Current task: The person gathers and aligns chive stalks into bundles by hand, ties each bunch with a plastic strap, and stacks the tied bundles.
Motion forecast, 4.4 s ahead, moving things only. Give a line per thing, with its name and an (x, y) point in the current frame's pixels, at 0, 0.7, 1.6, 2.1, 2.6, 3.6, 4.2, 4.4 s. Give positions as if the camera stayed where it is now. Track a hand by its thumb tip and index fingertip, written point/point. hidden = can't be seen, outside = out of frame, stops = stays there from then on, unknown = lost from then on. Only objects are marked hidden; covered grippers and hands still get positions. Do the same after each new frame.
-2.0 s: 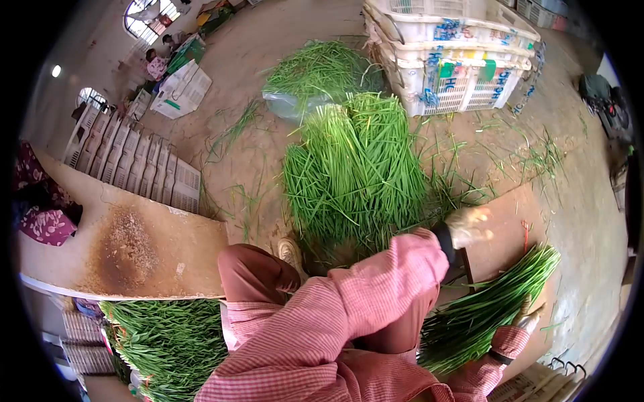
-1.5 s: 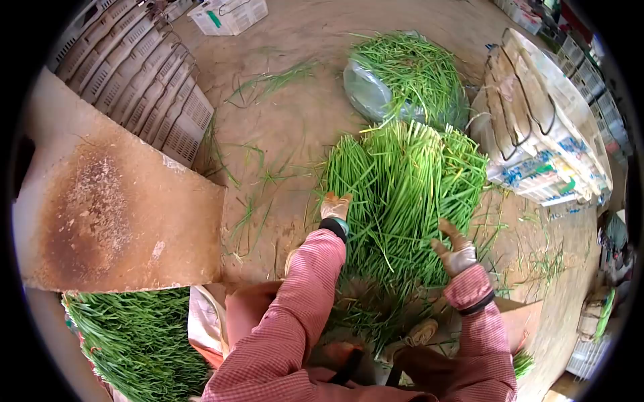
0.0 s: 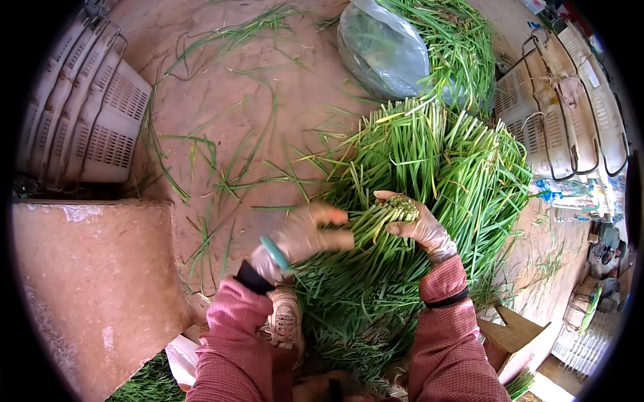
bunch of green chives: (380, 229) (358, 237) hidden hidden hidden outside outside outside
left hand: (346, 242)/(340, 204) (332, 198)/(360, 199) unknown
right hand: (387, 230)/(380, 195) (350, 249)/(364, 192) unknown

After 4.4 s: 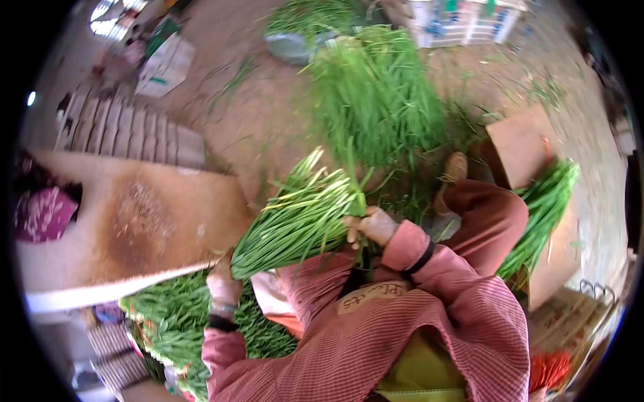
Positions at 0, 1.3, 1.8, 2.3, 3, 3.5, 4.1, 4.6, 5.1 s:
bunch of green chives: (292, 223) (282, 243) (275, 242) (277, 236) (290, 228) (287, 232) (297, 227) (298, 234) (303, 245)
left hand: (237, 264)/(231, 250) (231, 263)/(225, 243) (227, 268)/(224, 248) (233, 269)/(230, 250) (276, 287)/(268, 274) (287, 293)/(282, 283) (285, 289)/(273, 276) (269, 289)/(262, 278) (256, 287)/(247, 269)
right hand: (342, 221)/(343, 228) (391, 186)/(399, 144) (377, 168)/(378, 159) (362, 169)/(359, 157) (323, 190)/(325, 174) (396, 146)/(387, 151) (403, 137)/(397, 133) (381, 163)/(378, 168) (397, 159)/(391, 165)

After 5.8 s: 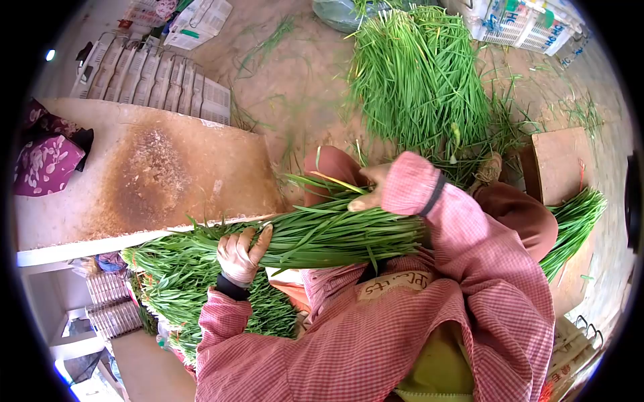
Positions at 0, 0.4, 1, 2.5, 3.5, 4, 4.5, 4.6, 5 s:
bunch of green chives: (322, 235) (321, 222) (315, 228) hidden (340, 236) (343, 238) (344, 218) (338, 212) (311, 126)
left hand: (255, 244)/(270, 228) (245, 238)/(255, 221) (241, 234)/(241, 217) unknown
right hand: (355, 207)/(371, 174) (471, 130)/(467, 131) (405, 215)/(399, 231) (426, 163)/(411, 168) (401, 165)/(402, 158) (418, 154)/(420, 152) (439, 164)/(437, 157) (471, 154)/(471, 150) (412, 188)/(418, 178)

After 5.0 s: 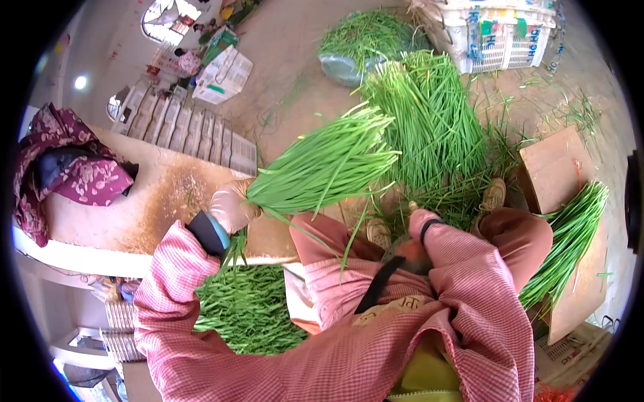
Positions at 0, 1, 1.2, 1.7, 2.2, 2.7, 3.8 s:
bunch of green chives: (312, 171) (386, 250) (371, 247) hidden hidden hidden (371, 243)
left hand: (261, 208)/(271, 195) (353, 287)/(374, 273) (340, 281)/(364, 268) unknown
right hand: (412, 221)/(419, 213) (413, 167)/(389, 184) (431, 184)/(423, 188) (388, 234)/(397, 198) (436, 166)/(441, 161) (404, 202)/(406, 176) (397, 179)/(388, 173)

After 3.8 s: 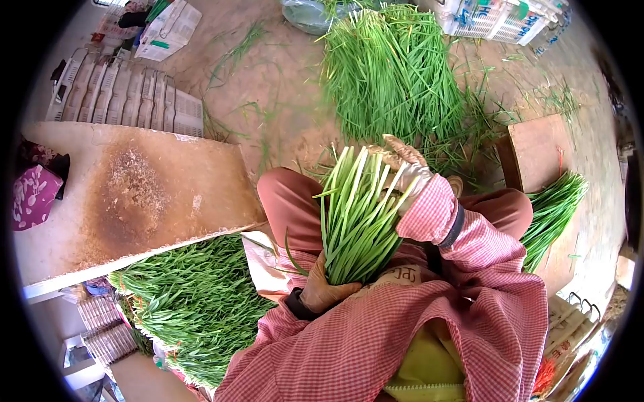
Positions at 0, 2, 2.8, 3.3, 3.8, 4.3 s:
left hand: (359, 286)/(346, 245) (324, 246)/(350, 241) (323, 247)/(348, 237) (350, 280)/(363, 245) (360, 273)/(367, 242) (353, 275)/(363, 239)
right hand: (395, 150)/(380, 140) (432, 102)/(422, 106) (386, 210)/(377, 185) (457, 118)/(458, 119) (373, 193)/(378, 163) (366, 167)/(371, 169)

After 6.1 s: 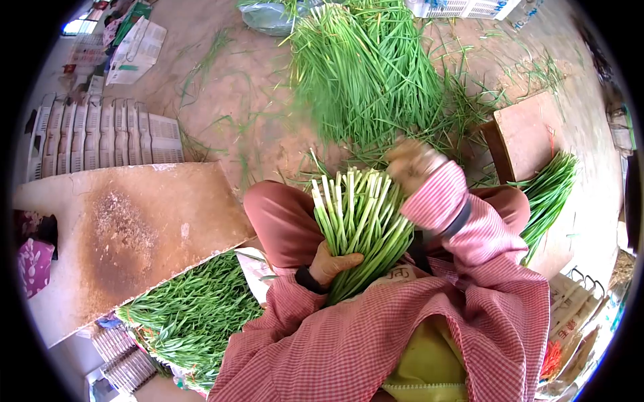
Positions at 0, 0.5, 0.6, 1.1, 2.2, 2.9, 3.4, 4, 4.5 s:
bunch of green chives: (364, 231) (360, 238) (354, 239) (352, 254) (509, 252) (484, 243) (481, 296) (354, 193) (140, 249)
left hand: (360, 258)/(364, 230) (351, 267)/(360, 238) (343, 264)/(356, 235) (349, 275)/(331, 199) unknown
right hand: (399, 165)/(398, 152) (449, 101)/(444, 96) (464, 119)/(476, 104) (367, 225)/(362, 176) unknown

